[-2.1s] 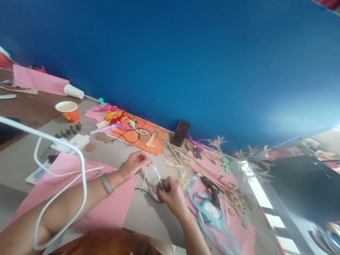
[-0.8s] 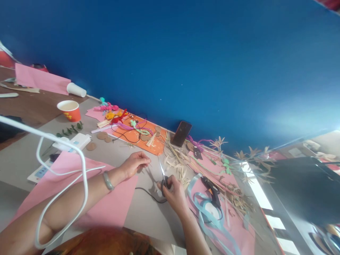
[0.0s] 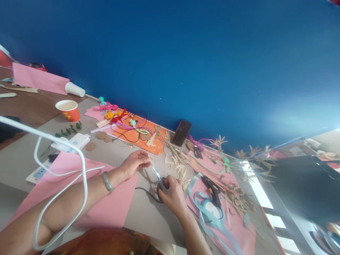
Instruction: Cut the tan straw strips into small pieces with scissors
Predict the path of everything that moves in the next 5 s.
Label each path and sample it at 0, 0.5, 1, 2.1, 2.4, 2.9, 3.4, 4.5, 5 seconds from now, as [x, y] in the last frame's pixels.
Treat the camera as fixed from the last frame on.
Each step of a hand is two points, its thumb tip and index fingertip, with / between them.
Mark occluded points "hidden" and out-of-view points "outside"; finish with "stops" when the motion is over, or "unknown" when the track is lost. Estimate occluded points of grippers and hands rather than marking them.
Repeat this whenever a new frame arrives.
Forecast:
black-handled scissors: [160, 179] [160, 180] [160, 180] [163, 180] [164, 172] [176, 167] [177, 157] stops
left hand: [151, 159]/[147, 156] [152, 160]/[147, 156] [151, 161]/[147, 157] [151, 165]/[151, 161] [153, 177]/[153, 176] [150, 175]/[151, 173] stops
right hand: [158, 187]/[167, 188] [156, 187]/[165, 189] [156, 187]/[165, 189] [160, 185]/[169, 190] [161, 179]/[163, 172] [175, 168]/[178, 171] [176, 160]/[179, 161] stops

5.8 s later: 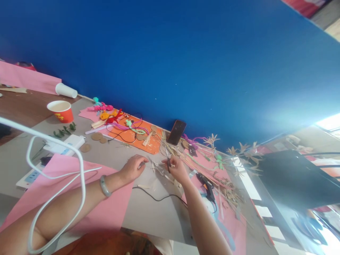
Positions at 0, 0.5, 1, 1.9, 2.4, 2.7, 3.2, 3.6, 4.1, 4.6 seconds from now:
black-handled scissors: [168, 161] [155, 172] [176, 166] [160, 179] [189, 181] [178, 182] [169, 173] [162, 177] [167, 168] [169, 174]
left hand: [143, 165]/[148, 163] [140, 163]/[147, 160] [146, 172]/[154, 173] [145, 170]/[150, 173] [146, 168]/[151, 171] [151, 172]/[155, 174] [150, 167]/[154, 168] stops
right hand: [166, 165]/[171, 166] [159, 183]/[156, 175] [176, 169]/[179, 169] [161, 185]/[164, 183] [187, 185]/[193, 187] [180, 185]/[184, 187] [173, 180]/[169, 169] [167, 186]/[160, 172] [171, 178]/[166, 167] [174, 184]/[173, 180]

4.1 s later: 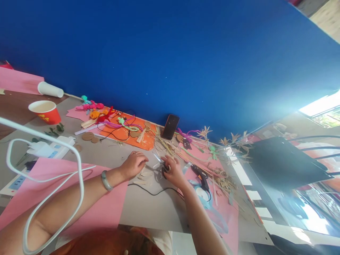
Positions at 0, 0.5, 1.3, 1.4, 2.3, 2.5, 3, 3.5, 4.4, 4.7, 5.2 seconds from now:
black-handled scissors: [162, 163] [164, 168] [160, 166] [157, 165] [161, 164] [163, 163] [224, 174] [161, 187] [167, 173] [171, 163] [175, 162]
bunch of tan straw pieces: [143, 176] [143, 176] [150, 173] [150, 172] [152, 172] [151, 173] [153, 172] [151, 178] [150, 186] stops
left hand: [144, 162]/[148, 163] [144, 161]/[148, 163] [147, 172]/[157, 165] [146, 172]/[157, 165] [152, 168]/[150, 168] [150, 166]/[149, 169] [148, 169]/[148, 172] [146, 173]/[155, 173] [144, 182]/[154, 185] stops
right hand: [167, 172]/[161, 162] [169, 177]/[168, 173] [162, 171]/[166, 171] [160, 169]/[163, 169] [156, 167]/[164, 169] [158, 168]/[166, 169] [217, 175]/[223, 182] [158, 193]/[162, 193] [171, 180]/[173, 179] [173, 170]/[171, 161] [175, 168]/[175, 165]

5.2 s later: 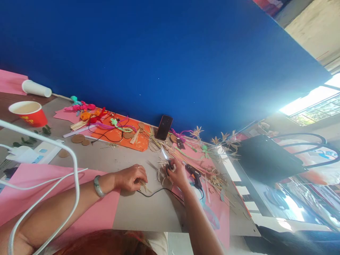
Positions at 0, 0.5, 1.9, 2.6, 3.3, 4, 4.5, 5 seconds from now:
black-handled scissors: [168, 161] [172, 163] [171, 160] [180, 173] [172, 173] [178, 174] [167, 176] [169, 174]
left hand: [138, 184]/[147, 185] [138, 185]/[146, 185] [137, 183]/[146, 184] [137, 184]/[146, 185] [137, 184]/[146, 185] [140, 185]/[145, 186] [144, 187]/[146, 187] [147, 183]/[147, 179]
right hand: [168, 168]/[169, 165] [175, 167]/[177, 166] [172, 163]/[176, 163] [181, 179]/[184, 179] [172, 176]/[176, 178] [177, 179]/[182, 181] [169, 181]/[174, 182] [167, 178]/[173, 180]

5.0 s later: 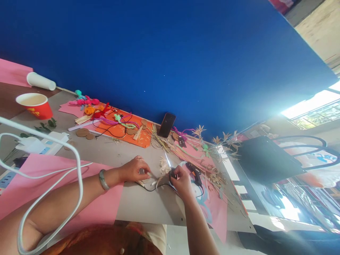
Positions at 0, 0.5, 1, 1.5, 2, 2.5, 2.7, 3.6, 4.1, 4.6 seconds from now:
black-handled scissors: [172, 170] [158, 162] [161, 162] [162, 162] [158, 162] [160, 163] [163, 163] [159, 163] [161, 164] [156, 173]
short tan straw strip: [152, 174] [150, 165] [154, 165] [153, 167] [150, 165] [148, 161] [146, 158] [146, 160] [142, 154] [142, 155]
left hand: [150, 178]/[150, 174] [150, 164]/[148, 165] [148, 165]/[148, 164] [147, 173]/[150, 169] [150, 168]/[150, 165] [148, 159]/[146, 163] [147, 157]/[144, 161] [149, 163]/[147, 163] [147, 158]/[143, 162] [146, 159]/[144, 161]
right hand: [169, 174]/[176, 176] [152, 165]/[161, 168] [154, 164]/[162, 167] [156, 165]/[165, 168] [154, 166]/[162, 168] [153, 166]/[162, 168] [157, 166]/[165, 169] [151, 166]/[161, 168] [158, 168]/[165, 172] [153, 182]/[162, 180]

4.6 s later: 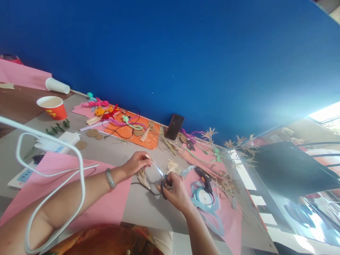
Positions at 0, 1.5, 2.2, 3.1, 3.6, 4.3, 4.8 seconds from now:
right hand: [160, 186]/[169, 185] [162, 180]/[171, 185] [161, 182]/[171, 184] [161, 182]/[169, 184] [160, 183]/[169, 184] [162, 181]/[170, 184] [164, 177]/[172, 182]

